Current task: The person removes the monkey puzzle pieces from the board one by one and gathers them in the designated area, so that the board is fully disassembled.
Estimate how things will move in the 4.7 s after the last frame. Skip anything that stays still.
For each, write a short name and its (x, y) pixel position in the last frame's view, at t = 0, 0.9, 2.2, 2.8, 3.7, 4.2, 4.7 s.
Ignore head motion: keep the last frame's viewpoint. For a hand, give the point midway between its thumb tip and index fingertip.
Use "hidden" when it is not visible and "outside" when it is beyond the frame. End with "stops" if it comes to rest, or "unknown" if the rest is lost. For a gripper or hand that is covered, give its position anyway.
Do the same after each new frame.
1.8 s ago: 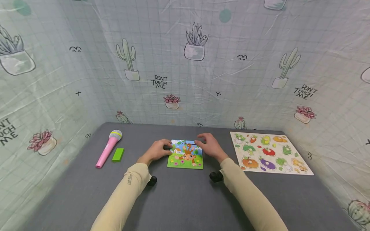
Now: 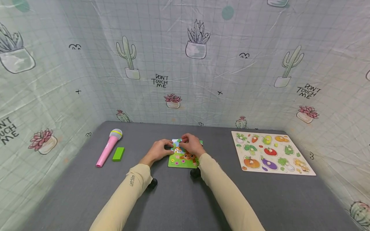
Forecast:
jigsaw corner piece with sky and leaves: (179, 144) (193, 137) (207, 138) stops
right hand: (179, 142) (193, 137) (209, 139) (208, 140) (184, 143) (181, 146) (181, 148)

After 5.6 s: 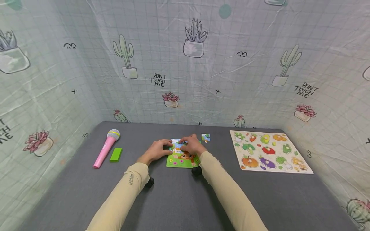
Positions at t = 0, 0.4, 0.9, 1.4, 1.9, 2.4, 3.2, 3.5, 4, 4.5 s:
jigsaw edge piece with monkey tail: (183, 144) (184, 144) (186, 143) (188, 144) (192, 142) (210, 138) (220, 138) stops
right hand: (178, 146) (179, 146) (184, 144) (184, 144) (192, 141) (208, 137) (219, 138) stops

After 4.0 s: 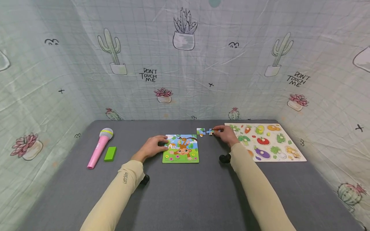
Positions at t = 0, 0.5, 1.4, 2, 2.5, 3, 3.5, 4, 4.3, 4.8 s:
right hand: (213, 131) (214, 132) (213, 132) (212, 132) (211, 131) (190, 138) (185, 143) stops

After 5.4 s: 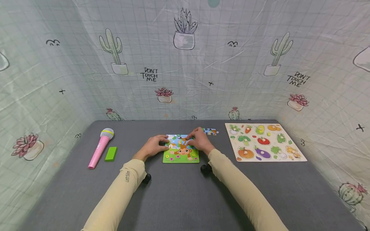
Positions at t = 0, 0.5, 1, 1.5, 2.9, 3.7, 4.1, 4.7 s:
jigsaw corner piece with tree branch: (190, 139) (191, 139) (200, 135) (221, 127) (221, 131) stops
right hand: (186, 142) (188, 140) (199, 135) (221, 127) (222, 131) (212, 129) (185, 138) (176, 144)

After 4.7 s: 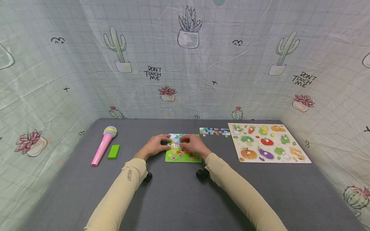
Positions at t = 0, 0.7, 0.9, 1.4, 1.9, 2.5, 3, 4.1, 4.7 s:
jigsaw edge piece with house and grass: (174, 147) (174, 147) (174, 147) (173, 148) (174, 146) (175, 145) (187, 141) (206, 138) (205, 138)
right hand: (178, 143) (177, 145) (176, 146) (175, 147) (171, 149) (173, 146) (183, 141) (205, 138) (205, 140)

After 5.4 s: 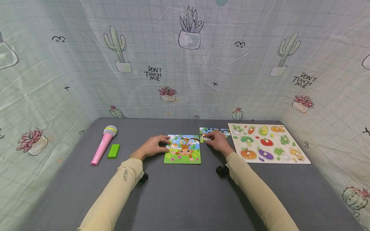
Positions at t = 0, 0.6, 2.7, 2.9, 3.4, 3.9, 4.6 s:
right hand: (204, 140) (199, 136) (179, 148) stops

